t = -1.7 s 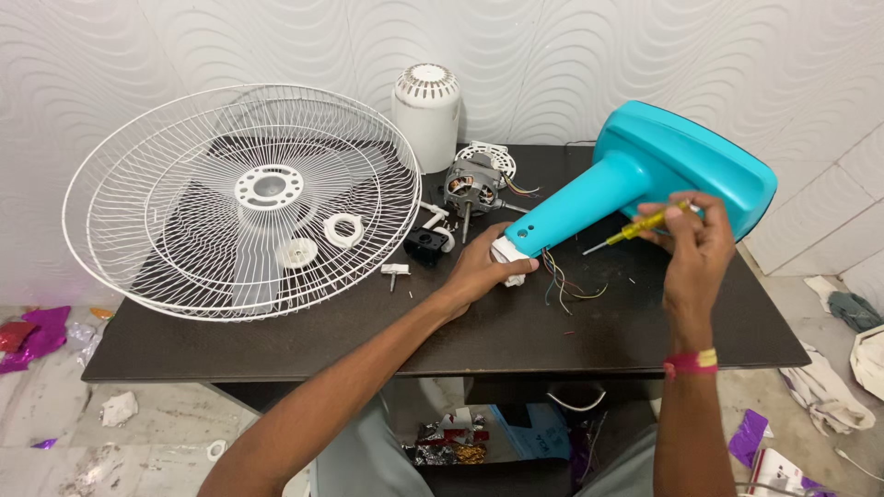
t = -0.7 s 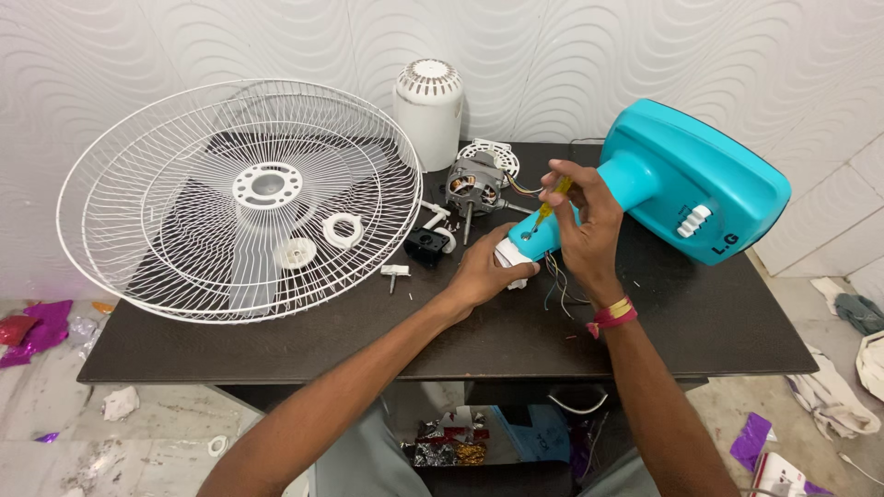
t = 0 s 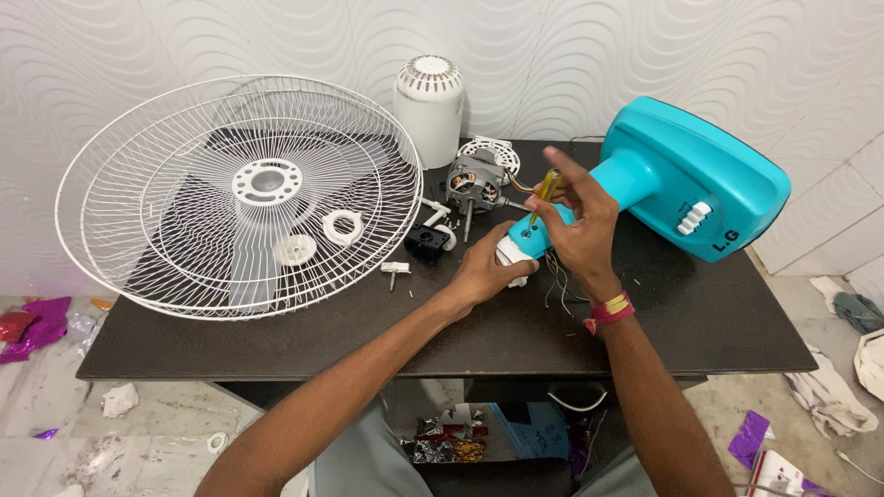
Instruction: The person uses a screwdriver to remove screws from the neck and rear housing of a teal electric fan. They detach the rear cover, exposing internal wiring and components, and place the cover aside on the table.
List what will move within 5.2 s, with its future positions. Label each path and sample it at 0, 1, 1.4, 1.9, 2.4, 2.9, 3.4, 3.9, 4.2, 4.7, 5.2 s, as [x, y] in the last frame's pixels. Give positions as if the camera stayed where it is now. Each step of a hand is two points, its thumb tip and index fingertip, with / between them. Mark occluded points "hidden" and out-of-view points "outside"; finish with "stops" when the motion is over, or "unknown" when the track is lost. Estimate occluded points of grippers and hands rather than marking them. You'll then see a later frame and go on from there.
yellow screwdriver: [543, 196] [542, 200] [538, 200] [523, 199] [527, 203] [526, 198] [540, 205] [545, 207] stops
left hand: [536, 269]/[521, 227] [537, 270]/[527, 229] [535, 271]/[531, 233] [532, 271]/[526, 221] [530, 273]/[525, 229] [534, 284]/[524, 231] stops
right hand: [526, 199]/[548, 153] [523, 205]/[537, 171] [522, 203]/[532, 171] [514, 206]/[505, 177] [510, 216]/[525, 173] [517, 208]/[524, 166] [524, 210]/[535, 176] [524, 214]/[548, 182] [525, 210]/[555, 169] [525, 213]/[551, 171] [523, 216]/[549, 175]

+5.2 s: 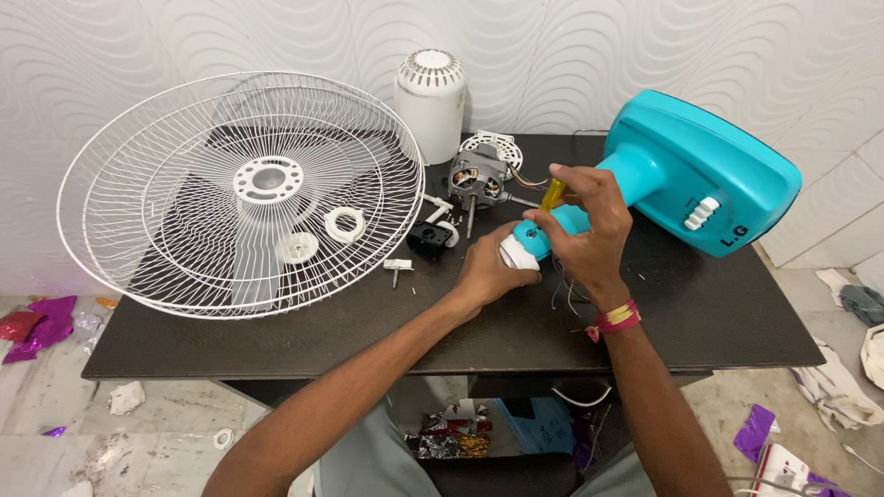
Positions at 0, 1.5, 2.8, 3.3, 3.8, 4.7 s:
left hand: [537, 282]/[530, 230] [538, 282]/[530, 229] [537, 257]/[533, 240] [532, 255]/[526, 242] stops
right hand: [527, 210]/[554, 168] [532, 204]/[556, 166] [535, 201]/[558, 163] [543, 198]/[559, 159] [535, 205]/[558, 168] [541, 198]/[564, 155]

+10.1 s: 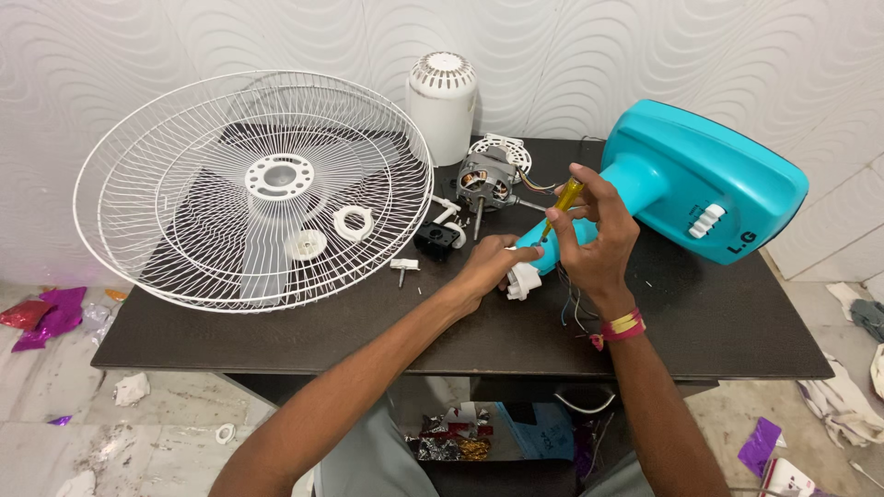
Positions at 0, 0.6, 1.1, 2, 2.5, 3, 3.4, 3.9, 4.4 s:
right hand: [548, 206]/[575, 166] [556, 202]/[582, 158] [556, 206]/[578, 155] [563, 206]/[565, 170] [565, 204]/[589, 155] [531, 218]/[566, 172] [546, 208]/[565, 171] [552, 205]/[567, 170] [544, 212]/[577, 179]

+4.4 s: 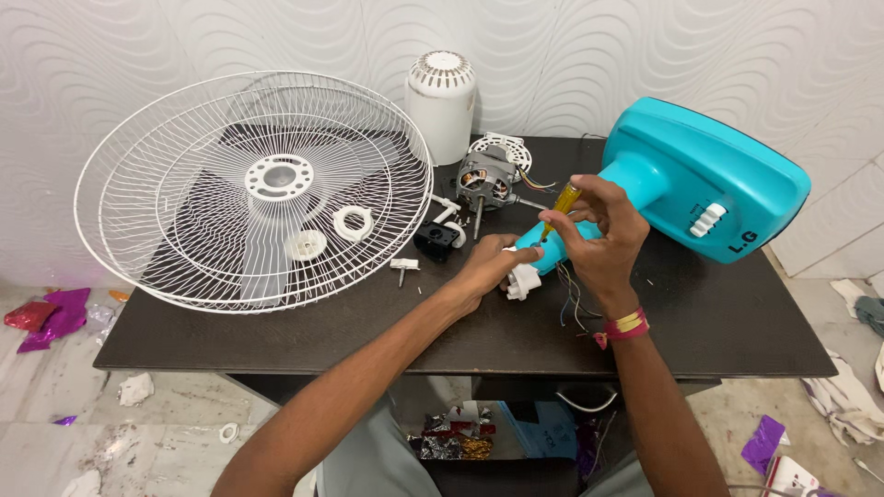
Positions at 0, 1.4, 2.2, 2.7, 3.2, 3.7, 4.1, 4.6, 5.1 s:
left hand: [537, 256]/[531, 260] [539, 254]/[533, 257] [539, 255]/[533, 259] [540, 256]/[533, 263] [540, 255]/[534, 262] [540, 256]/[534, 262] [537, 250]/[534, 262] [522, 240]/[534, 263] [525, 238]/[536, 261]
right hand: [544, 210]/[577, 177] [560, 206]/[566, 161] [541, 211]/[567, 171] [542, 212]/[568, 165] [547, 207]/[575, 162] [554, 207]/[586, 156] [545, 210]/[570, 168] stops

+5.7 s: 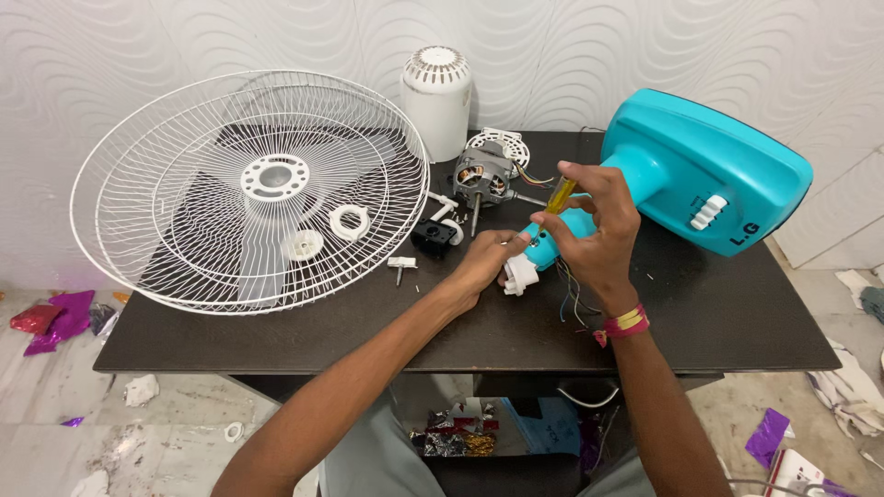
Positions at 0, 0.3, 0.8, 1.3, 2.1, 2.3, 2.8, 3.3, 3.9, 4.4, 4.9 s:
right hand: [536, 212]/[565, 167] [552, 201]/[570, 155] [556, 200]/[565, 155] [549, 202]/[576, 155] [535, 212]/[565, 171] [551, 206]/[568, 160] [548, 201]/[579, 152] [548, 202]/[562, 152] [551, 204]/[561, 157] [547, 206]/[559, 160] [555, 205]/[567, 167]

